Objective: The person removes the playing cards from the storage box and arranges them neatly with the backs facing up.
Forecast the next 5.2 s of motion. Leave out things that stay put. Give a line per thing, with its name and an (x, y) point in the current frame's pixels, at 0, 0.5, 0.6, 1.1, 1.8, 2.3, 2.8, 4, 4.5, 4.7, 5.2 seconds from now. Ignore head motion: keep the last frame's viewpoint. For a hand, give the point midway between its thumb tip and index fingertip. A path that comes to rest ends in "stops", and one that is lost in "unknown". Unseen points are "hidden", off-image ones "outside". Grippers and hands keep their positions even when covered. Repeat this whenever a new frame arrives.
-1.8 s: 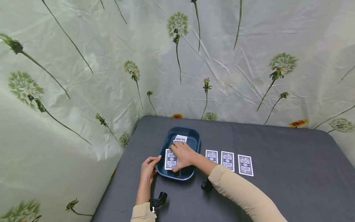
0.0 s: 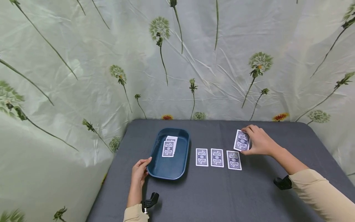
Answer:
blue-backed playing card: (242, 141) (251, 148) (252, 148) (252, 157) (251, 162) stops
right hand: (241, 142) (251, 149) (251, 150) (250, 158) (250, 163) (246, 161) (220, 146) (171, 150) (163, 150) (163, 150) (165, 152)

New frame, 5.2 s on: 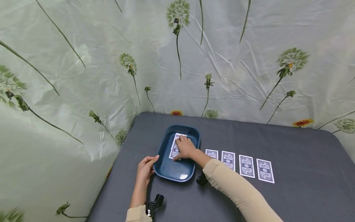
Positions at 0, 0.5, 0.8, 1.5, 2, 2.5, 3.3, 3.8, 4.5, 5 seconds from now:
blue-backed playing card: (175, 150) (175, 151) (177, 148) (202, 143) (238, 148) (268, 153) (282, 157) (290, 158) (295, 164) (290, 174)
right hand: (173, 151) (172, 152) (173, 148) (197, 143) (232, 148) (262, 153) (275, 157) (282, 159) (288, 164) (283, 174)

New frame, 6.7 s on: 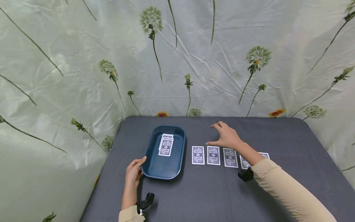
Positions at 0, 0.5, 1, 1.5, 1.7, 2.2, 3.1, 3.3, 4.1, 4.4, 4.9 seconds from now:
blue-backed playing card: (166, 147) (166, 147) (166, 147) (166, 147) (164, 147) (164, 150) (163, 152) (163, 151) (167, 145) (181, 137) (206, 135)
right hand: (207, 137) (177, 143) (166, 148) (161, 150) (161, 151) (163, 152) (164, 152) (163, 152) (167, 144) (180, 138) (206, 136)

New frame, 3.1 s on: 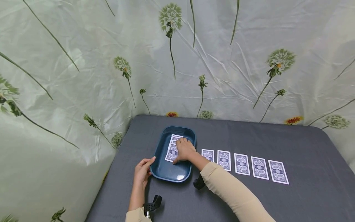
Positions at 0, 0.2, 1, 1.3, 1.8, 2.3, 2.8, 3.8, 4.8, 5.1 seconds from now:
blue-backed playing card: (172, 153) (173, 153) (177, 146) (193, 139) (219, 139) (281, 151) (301, 161) (302, 170) (303, 177) (303, 177)
right hand: (173, 154) (173, 153) (178, 146) (193, 140) (220, 140) (282, 154) (302, 163) (303, 172) (290, 164) (264, 153)

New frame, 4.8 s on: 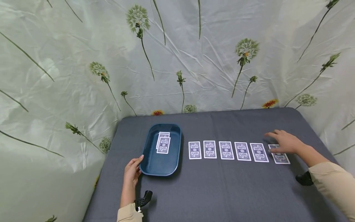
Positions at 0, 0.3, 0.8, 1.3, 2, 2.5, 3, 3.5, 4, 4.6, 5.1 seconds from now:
blue-backed playing card: (164, 145) (164, 145) (164, 145) (164, 145) (164, 145) (161, 146) (160, 149) (158, 147) (167, 136) (196, 162) (196, 177)
right hand: (266, 145) (243, 138) (196, 133) (171, 132) (159, 144) (158, 147) (159, 149) (156, 148) (165, 137) (193, 164) (193, 179)

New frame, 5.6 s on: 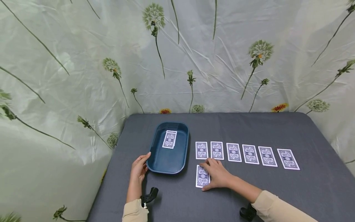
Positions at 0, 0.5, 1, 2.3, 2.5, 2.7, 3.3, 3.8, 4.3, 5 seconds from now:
blue-backed playing card: (169, 140) (169, 140) (169, 140) (167, 141) (167, 142) (166, 145) (169, 134) (185, 135) (211, 155) (220, 176)
right hand: (199, 178) (185, 156) (166, 145) (166, 142) (167, 143) (166, 145) (169, 135) (183, 135) (208, 157) (218, 179)

